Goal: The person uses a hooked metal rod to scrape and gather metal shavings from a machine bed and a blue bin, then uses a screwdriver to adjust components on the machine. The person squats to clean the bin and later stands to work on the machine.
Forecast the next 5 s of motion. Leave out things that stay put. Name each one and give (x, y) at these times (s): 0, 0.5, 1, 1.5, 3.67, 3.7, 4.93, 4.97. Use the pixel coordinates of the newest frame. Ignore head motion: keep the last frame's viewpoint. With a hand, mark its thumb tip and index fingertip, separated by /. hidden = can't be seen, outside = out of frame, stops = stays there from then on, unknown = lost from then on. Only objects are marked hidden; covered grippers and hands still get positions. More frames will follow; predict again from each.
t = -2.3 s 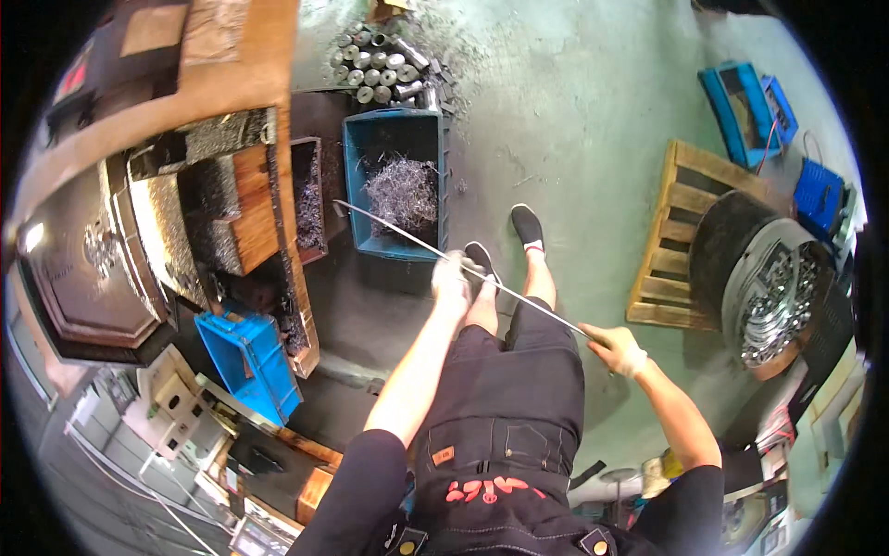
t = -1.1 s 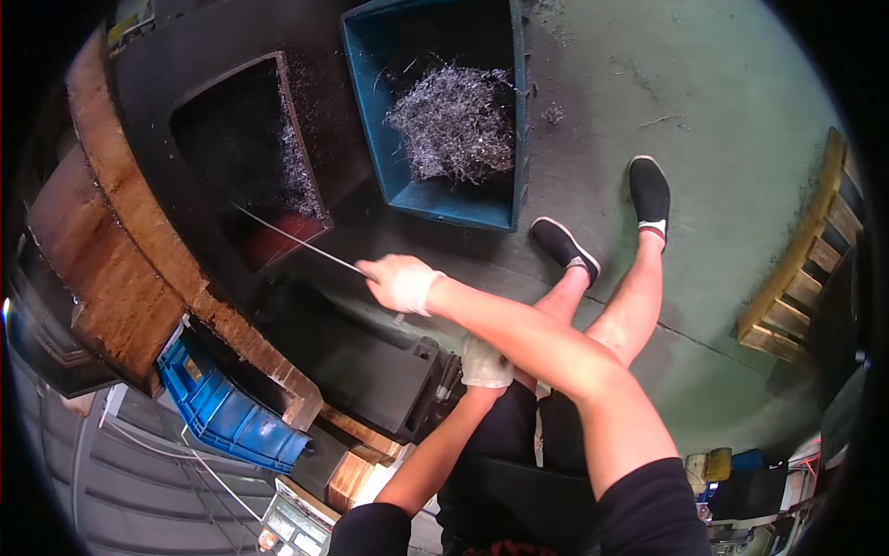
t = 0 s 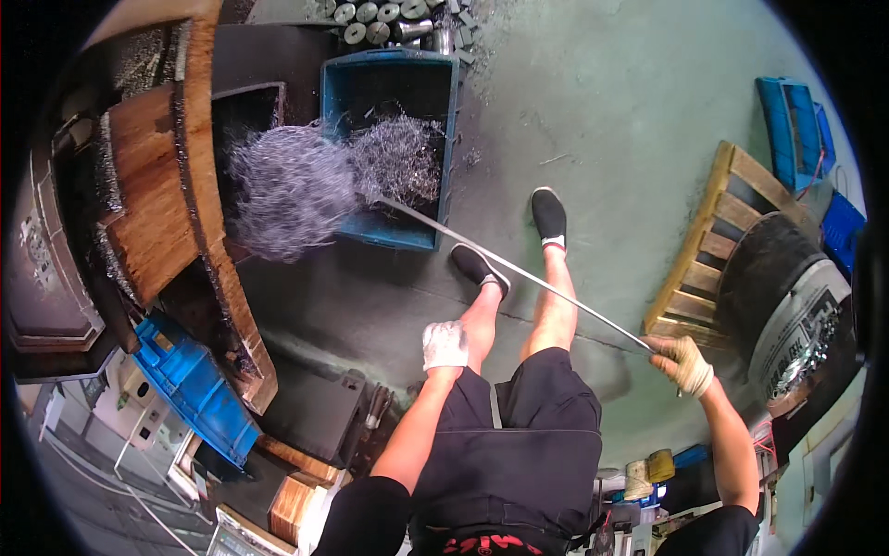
hooked metal rod: (521, 271) (492, 169) (460, 189) (311, 199) (293, 151) (283, 150) (342, 124) (344, 125)
large tangle of metal shavings: (292, 189) (375, 125) stops
left hand: (462, 335)/(459, 328) (474, 335)/(469, 332) (474, 335)/(469, 332) (455, 340)/(452, 332) (460, 338)/(457, 328) (460, 339)/(457, 329) (380, 179)/(377, 172) (384, 186)/(379, 179)
right hand: (656, 363)/(645, 342) (559, 268)/(558, 249) (587, 346)/(580, 319) (390, 234)/(381, 220) (345, 179)/(326, 162) (326, 170)/(305, 154) (413, 119)/(387, 114) (423, 123)/(395, 114)

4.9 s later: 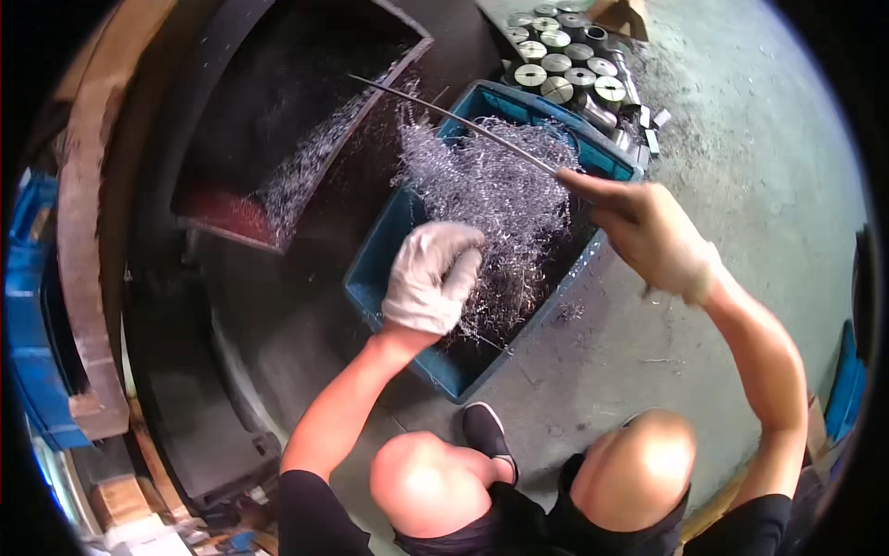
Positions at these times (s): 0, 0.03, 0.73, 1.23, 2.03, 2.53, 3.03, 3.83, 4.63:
hooked metal rod: (479, 131) (484, 132) (494, 87) (457, 125) (409, 185) (373, 163) (441, 269) (374, 212) (411, 225)
left hand: (474, 256)/(478, 242) (470, 271)/(473, 256) (493, 330)/(496, 317) (465, 206)/(473, 179) (418, 138)/(409, 144) (382, 115)/(371, 121) (460, 203)/(443, 211) (375, 167)/(347, 180) (422, 168)/(398, 183)
right hand: (587, 197)/(553, 165) (601, 212)/(568, 172) (583, 157)/(551, 117) (518, 193)/(497, 163) (485, 264)/(464, 228) (447, 251)/(421, 201) (577, 414)/(542, 345) (424, 261)/(392, 220) (493, 320)/(456, 262)

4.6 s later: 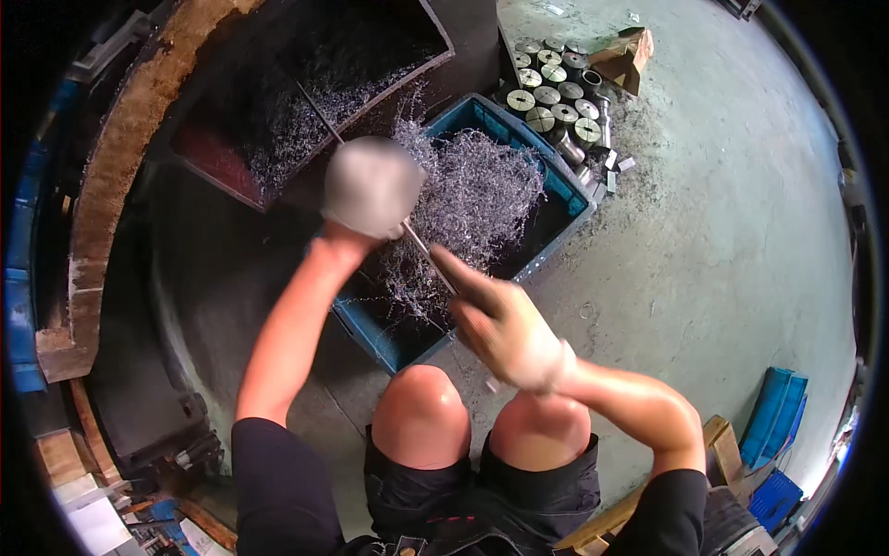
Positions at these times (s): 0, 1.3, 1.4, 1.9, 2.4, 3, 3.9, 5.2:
hooked metal rod: (399, 214) (439, 237) (434, 215) (444, 154) (414, 129) (395, 101) (380, 163) (474, 175)
grimy dark blue plastic bin: (451, 236) (451, 236) (451, 236) (437, 221) stops
left hand: (415, 168)/(389, 175) (504, 285)/(489, 274) (438, 311)/(418, 292) (362, 337)/(374, 352) (351, 332)/(361, 346) (386, 189)/(385, 147) (413, 113)/(401, 114) (508, 154)/(491, 151)
right hand: (457, 303)/(432, 252) (570, 370)/(551, 325) (563, 358)/(546, 314) (517, 231)/(494, 189) (465, 188)/(449, 153) (442, 170)/(424, 132) (411, 207)/(404, 178) (524, 285)/(520, 235)

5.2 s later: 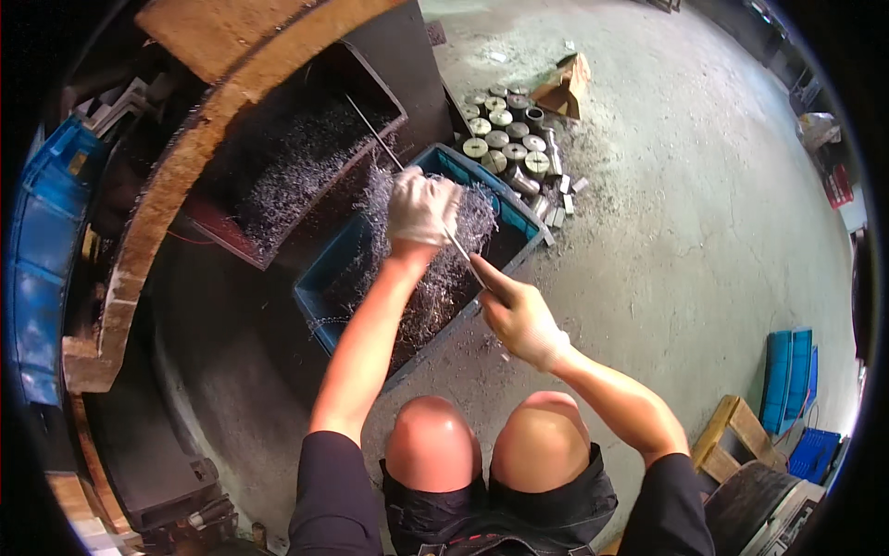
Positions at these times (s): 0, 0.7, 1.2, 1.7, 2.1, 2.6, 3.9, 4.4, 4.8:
hooked metal rod: (433, 213) (398, 211) (395, 210) (331, 202) (384, 260) (361, 216) (427, 281) (475, 254) (534, 301)
left hand: (460, 192)/(446, 192) (412, 172)/(403, 177) (407, 173)/(401, 177) (335, 169)/(331, 170) (403, 219)/(393, 223) (367, 181)/(361, 182) (430, 235)/(415, 245) (470, 204)/(463, 214) (552, 276)/(537, 286)
right hand: (488, 295)/(478, 254) (445, 299)/(433, 252) (472, 282)/(449, 237) (376, 268)/(364, 220) (472, 362)/(446, 298) (414, 275)/(398, 234) (579, 427)/(559, 384) (624, 382)/(604, 337) (697, 465)/(690, 424)

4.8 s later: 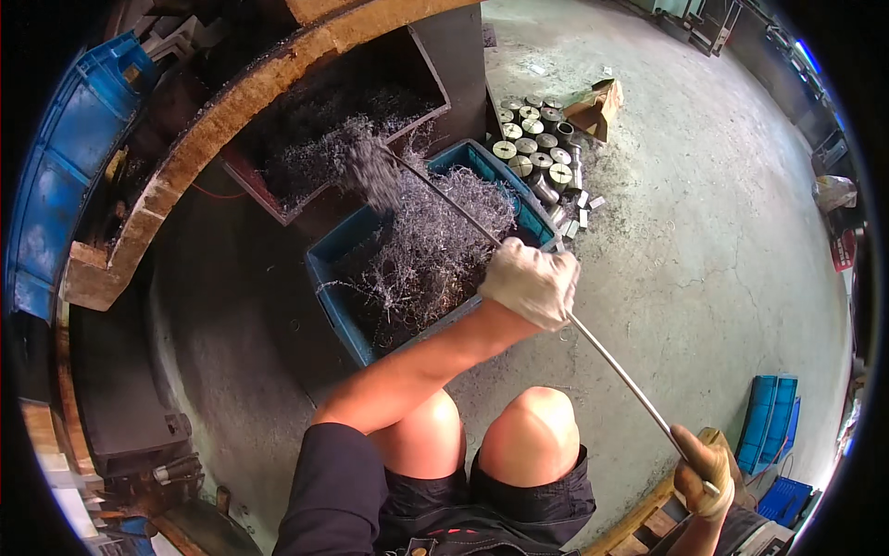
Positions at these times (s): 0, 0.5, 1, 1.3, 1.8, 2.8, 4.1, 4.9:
hooked metal rod: (549, 292) (467, 226) (467, 235) (497, 289) (429, 198) (476, 182) (575, 241) (589, 246)
left hand: (569, 271)/(554, 278) (441, 166)/(430, 171) (444, 188)/(436, 193) (524, 274)/(507, 279) (411, 146)/(403, 151) (459, 138)/(451, 139) (593, 223)/(582, 217) (604, 248)/(599, 233)
right hand: (679, 472)/(676, 432) (570, 352)/(556, 306) (622, 343)/(591, 294) (683, 467)/(675, 426) (512, 293)/(497, 253) (578, 307)/(569, 264) (736, 507)/(750, 444) (718, 506)/(736, 457)

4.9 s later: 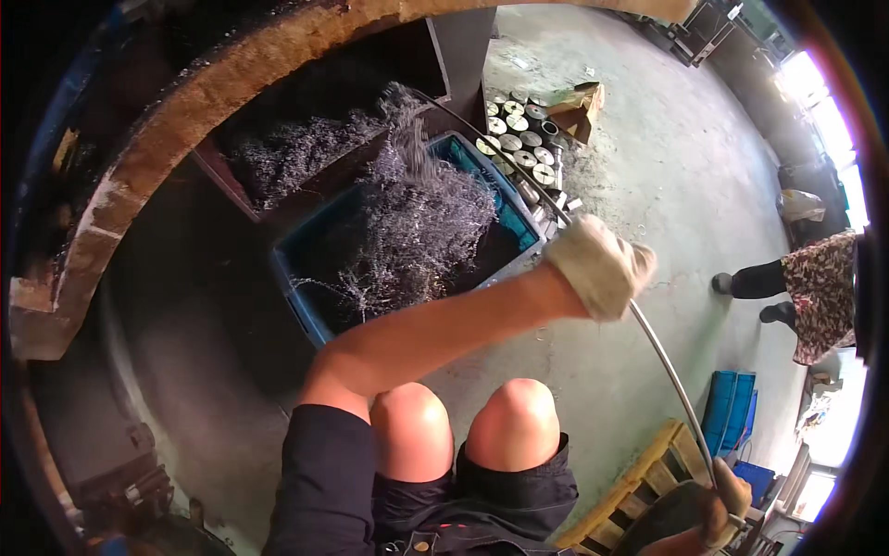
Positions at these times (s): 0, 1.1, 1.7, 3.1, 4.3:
hooked metal rod: (608, 271) (393, 165) (345, 155) (374, 236) (513, 324)
left hand: (624, 274)/(620, 261) (373, 117)/(369, 112) (341, 123)/(331, 123) (369, 214)/(377, 208) (568, 334)/(552, 334)
right hand: (710, 497)/(724, 458) (459, 255)/(448, 206) (365, 192)/(351, 176) (426, 315)/(413, 256) (616, 495)/(624, 416)

